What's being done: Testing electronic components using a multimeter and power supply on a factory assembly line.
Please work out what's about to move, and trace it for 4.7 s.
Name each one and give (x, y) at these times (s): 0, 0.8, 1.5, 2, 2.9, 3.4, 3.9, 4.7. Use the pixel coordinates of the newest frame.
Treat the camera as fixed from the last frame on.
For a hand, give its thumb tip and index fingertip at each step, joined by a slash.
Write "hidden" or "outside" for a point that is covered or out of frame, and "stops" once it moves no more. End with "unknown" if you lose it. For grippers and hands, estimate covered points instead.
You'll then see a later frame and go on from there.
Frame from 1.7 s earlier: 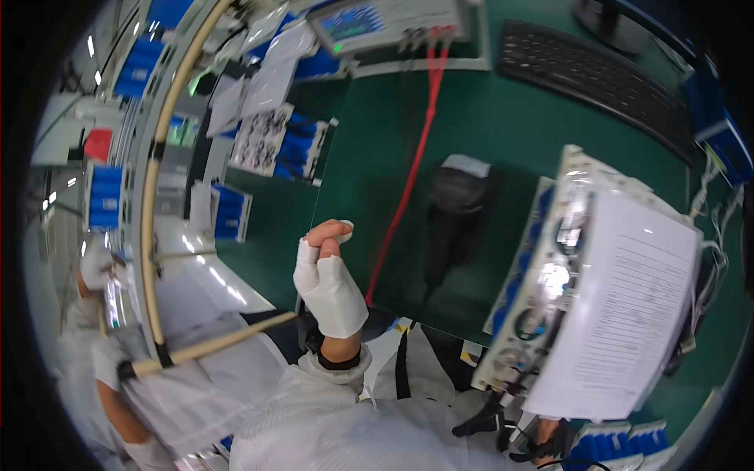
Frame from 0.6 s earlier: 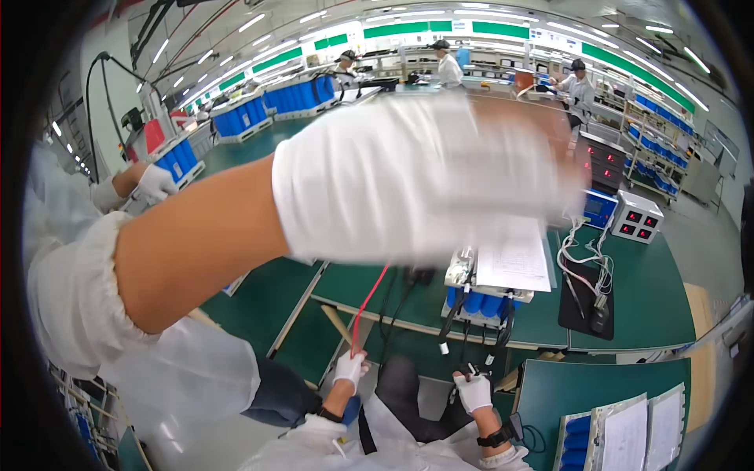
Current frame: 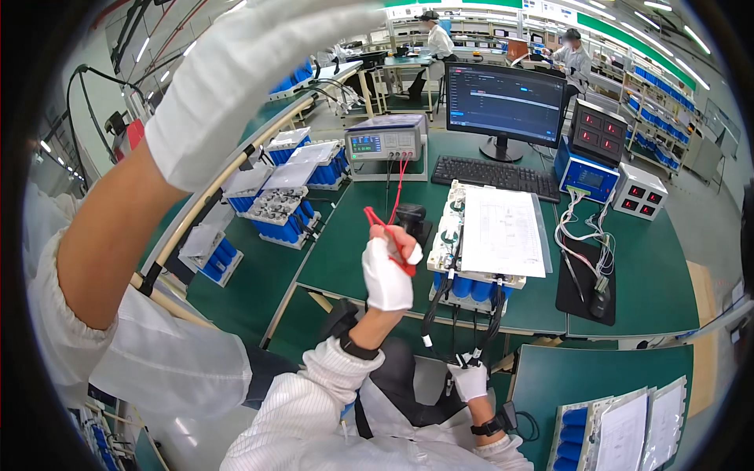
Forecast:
red test lead with alligator clip: (379, 224) (405, 215) (427, 222) (419, 213) stops
black test lead with alligator clip: (386, 200) (386, 200) (386, 200) (386, 200) (382, 286) hidden hidden hidden
black battery wire harness with white labels: (428, 324) (427, 334) (434, 350) (446, 343) (466, 330) hidden hidden hidden
left hand: (370, 229)/(399, 241) (414, 223)/(434, 240) (451, 259)/(430, 238) (476, 291)/(480, 274) (378, 322)/(375, 323) (358, 326)/(355, 329) (377, 323)/(376, 322) (367, 338)/(367, 344)
right hand: (450, 365)/(455, 363) (450, 363)/(459, 362) (448, 371)/(436, 372) (449, 369)/(451, 352) (447, 361)/(438, 361) (438, 354)/(432, 354) (420, 348)/(414, 350) (428, 358)/(420, 359)

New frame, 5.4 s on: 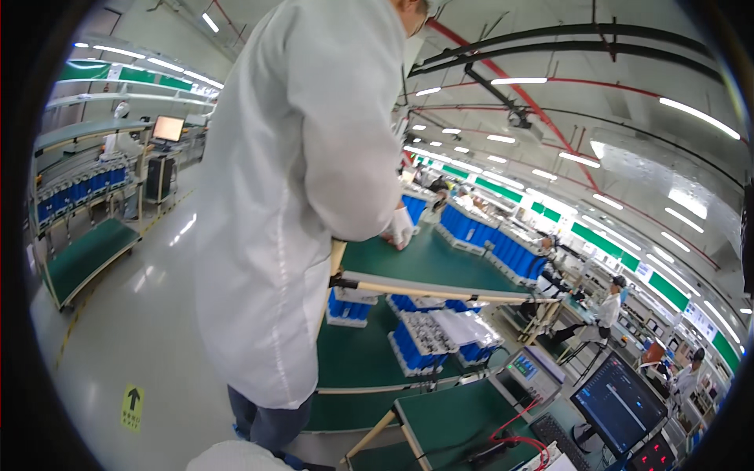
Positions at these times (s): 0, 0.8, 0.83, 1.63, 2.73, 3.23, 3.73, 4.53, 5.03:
black test lead with alligator clip: hidden (424, 466) (423, 467) (415, 462) (421, 444) (427, 444) (423, 448) stops

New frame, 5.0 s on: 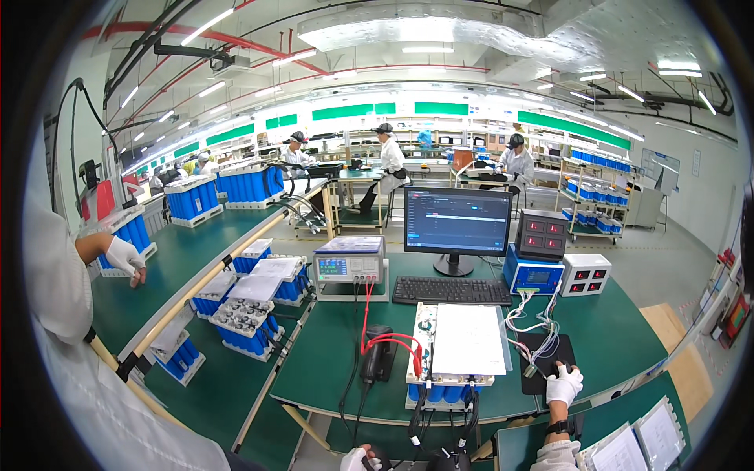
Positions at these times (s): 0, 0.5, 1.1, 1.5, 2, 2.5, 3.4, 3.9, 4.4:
black test lead with alligator clip: (342, 403) (345, 404) (357, 408) (323, 401) stops
left hand: (365, 448)/(369, 447) (368, 449)/(373, 448) (375, 450)/(380, 450) (315, 438)/(306, 431) (404, 457)/(406, 458) (399, 457)/(401, 457) (402, 458)/(403, 462) (409, 463)/(408, 465) (368, 406)/(369, 401)
right hand: (555, 378)/(560, 364) (519, 417)/(529, 403) (402, 470)/outside outside outside outside/(409, 466) outside outside/(413, 470) (424, 456)/(421, 445)

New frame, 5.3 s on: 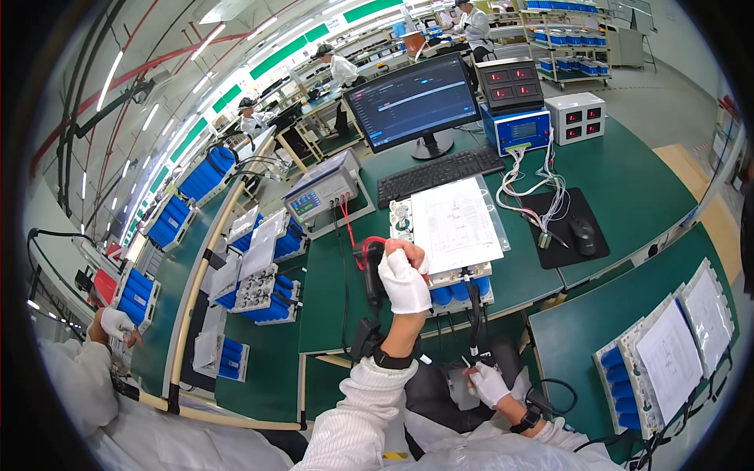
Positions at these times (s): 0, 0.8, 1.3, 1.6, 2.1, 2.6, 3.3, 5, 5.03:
black test lead with alligator clip: (345, 320) (347, 330) (355, 339) (365, 345) (372, 329) (360, 338) (354, 331) stops
black battery wire harness with white labels: (425, 351) (443, 342) (448, 341) (450, 340) (446, 343) (452, 343) (448, 345) (445, 332) (445, 332)
left hand: (388, 239)/(410, 256) (364, 350)/(347, 352) (374, 372)/(375, 371) (392, 383)/(393, 383) (414, 371)/(416, 368) (399, 376)/(407, 373) (397, 375)/(403, 373) (399, 367)/(404, 375) (399, 367)/(403, 375)
right hand: (472, 375)/(464, 377) (462, 376)/(459, 382) (464, 375)/(461, 383) (457, 376)/(454, 381) (458, 381)/(452, 386) (448, 391)/(444, 397) (447, 388)/(444, 389) (579, 243)/(581, 225) (579, 243)/(581, 225)

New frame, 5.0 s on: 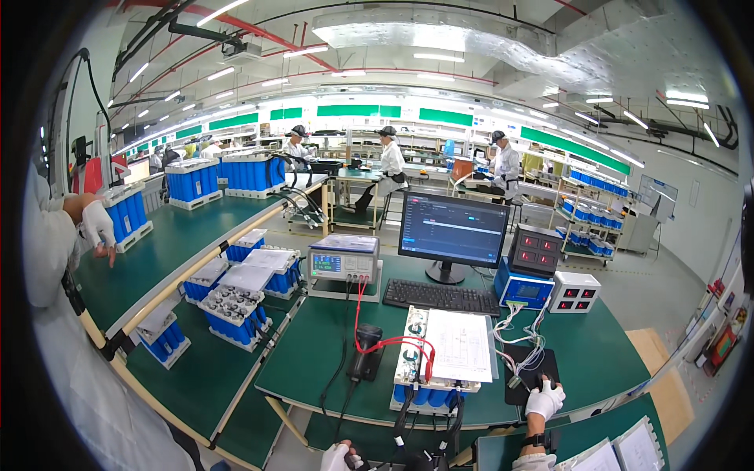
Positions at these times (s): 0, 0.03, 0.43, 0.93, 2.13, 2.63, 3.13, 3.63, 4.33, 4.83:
black battery wire harness with white labels: (399, 427) (399, 427) (401, 428) (402, 432) (396, 435) (398, 435) (398, 435) (397, 434) (387, 438) (375, 433)
left hand: (344, 440)/(346, 449) (344, 440)/(345, 448) (345, 444)/(347, 447) (347, 448)/(351, 445) outside (380, 461)/(382, 462) (390, 465)/(390, 467) (387, 459)/(387, 460) outside (381, 381)/(383, 371)
right hand: (538, 391)/(545, 378) (538, 391)/(545, 378) (538, 392)/(545, 379) (497, 434)/(506, 425) outside outside/(387, 466) outside/(395, 461) outside/(401, 470) (404, 468)/(405, 461) (421, 454)/(425, 444)

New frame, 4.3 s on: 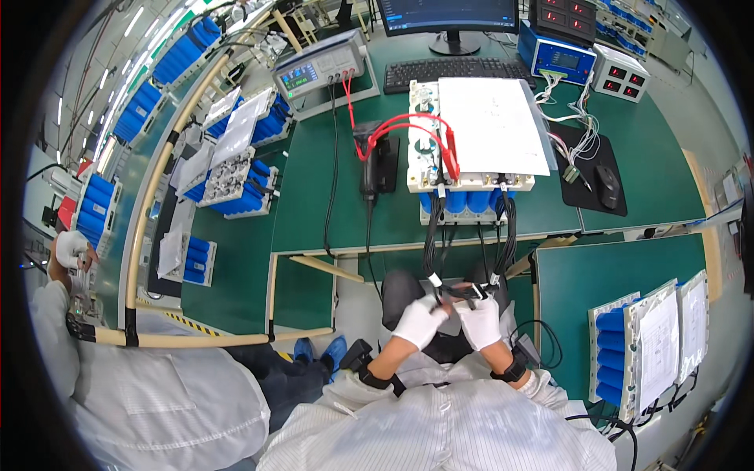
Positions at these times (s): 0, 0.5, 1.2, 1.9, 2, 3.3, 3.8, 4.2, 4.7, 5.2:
red test lead with alligator clip: (412, 119) (412, 119) (429, 110) (434, 97) stops
black test lead with alligator clip: (329, 224) (329, 224) (329, 224) (329, 224) (329, 224) (345, 243) (348, 222) (344, 219) (352, 228) (357, 228)
black battery wire harness with white labels: (430, 263) (416, 259) (437, 253) (429, 264) (431, 265) (446, 257) (440, 260) (434, 261) (442, 256) (449, 248)
left hand: (445, 308)/(442, 308) (387, 200)/(392, 181) (458, 127)/(477, 144) (455, 158)/(456, 142) (445, 168)/(440, 140) (374, 298)/(370, 293) (394, 280)/(396, 281) (393, 283)/(396, 274) (404, 284)/(401, 274) (412, 279)/(411, 274)
right hand: (456, 301)/(456, 291) (473, 276)/(476, 263) (473, 293)/(463, 297) (471, 299)/(466, 303) (472, 299)/(466, 303) (446, 314)/(443, 319) (449, 303)/(445, 306) (487, 281)/(485, 274) (598, 183)/(614, 170) (596, 191)/(605, 177)

